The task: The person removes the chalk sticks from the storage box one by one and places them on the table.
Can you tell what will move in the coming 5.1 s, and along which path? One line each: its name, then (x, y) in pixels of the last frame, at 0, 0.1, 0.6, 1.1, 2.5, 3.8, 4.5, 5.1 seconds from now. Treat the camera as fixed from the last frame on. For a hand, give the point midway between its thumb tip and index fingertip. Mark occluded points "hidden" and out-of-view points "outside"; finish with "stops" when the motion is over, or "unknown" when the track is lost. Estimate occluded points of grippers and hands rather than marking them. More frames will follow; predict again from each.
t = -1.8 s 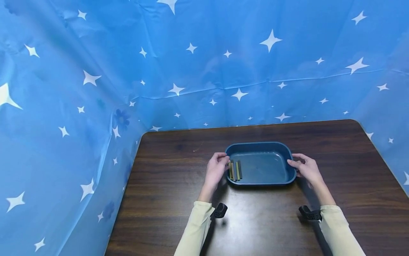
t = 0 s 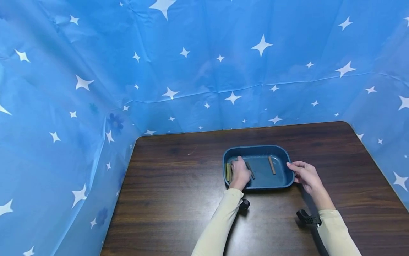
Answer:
dark blue storage box: (259, 167) (259, 167) (260, 167) (266, 168) stops
yellow-green chalk stick: hidden hidden (245, 167) (225, 168) (203, 177) (204, 183) stops
dark gray chalk stick: (251, 171) (251, 170) (259, 172) stops
left hand: (237, 162) (237, 161) (239, 157) (219, 158) (200, 172) (241, 158) (248, 163) (248, 165)

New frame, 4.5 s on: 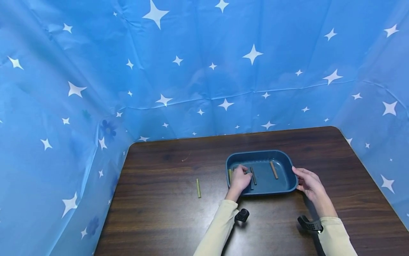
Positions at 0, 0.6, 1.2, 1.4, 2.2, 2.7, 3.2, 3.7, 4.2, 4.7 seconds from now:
blue chalk stick: (251, 180) hidden hidden hidden (253, 176) (241, 168) (221, 169) (200, 182) (195, 185) (198, 187)
left hand: (242, 168) (242, 170) (244, 172) (245, 172) (244, 170) (233, 161) (215, 161) (194, 174) (191, 178) (195, 178)

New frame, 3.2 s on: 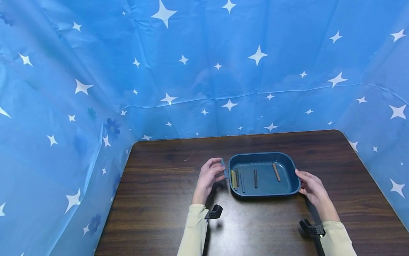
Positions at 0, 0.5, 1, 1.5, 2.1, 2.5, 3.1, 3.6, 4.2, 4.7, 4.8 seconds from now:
blue chalk stick: (224, 169) (202, 182) (197, 185) (200, 187) hidden hidden (200, 187) stops
left hand: (218, 161) (197, 174) (193, 178) (197, 178) (196, 170) (208, 161) (232, 160) (243, 162) (246, 170) (249, 173) (249, 173)

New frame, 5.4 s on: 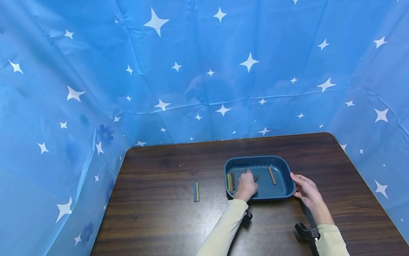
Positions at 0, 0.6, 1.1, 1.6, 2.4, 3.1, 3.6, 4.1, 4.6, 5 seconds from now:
dark gray chalk stick: (255, 181) (252, 179) (249, 174) (230, 169) (202, 179) (185, 189) (189, 191) (193, 192) stops
left hand: (245, 175) (243, 173) (242, 172) (226, 167) (197, 172) (182, 181) (186, 184) (188, 185) (188, 185) (190, 174)

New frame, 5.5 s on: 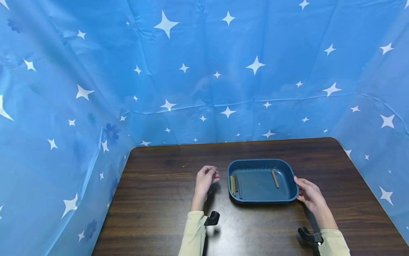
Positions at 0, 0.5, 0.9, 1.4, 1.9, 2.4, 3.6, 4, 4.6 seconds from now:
orange-brown chalk stick: (275, 178) (275, 178) (275, 178) (275, 178) (275, 178) (279, 178) (288, 183) (290, 188) (282, 181)
left hand: (211, 165) (238, 166) (247, 170) (255, 174) (262, 173) (268, 174) (278, 174) (281, 179) (273, 172)

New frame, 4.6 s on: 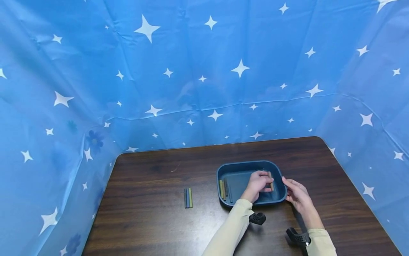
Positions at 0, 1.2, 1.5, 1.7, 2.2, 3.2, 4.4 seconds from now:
orange-brown chalk stick: (271, 181) (192, 180) (180, 190) (174, 198) (168, 202) (182, 199) (183, 199)
left hand: (262, 173) (188, 172) (177, 181) (170, 188) (165, 194) (178, 190) (216, 165)

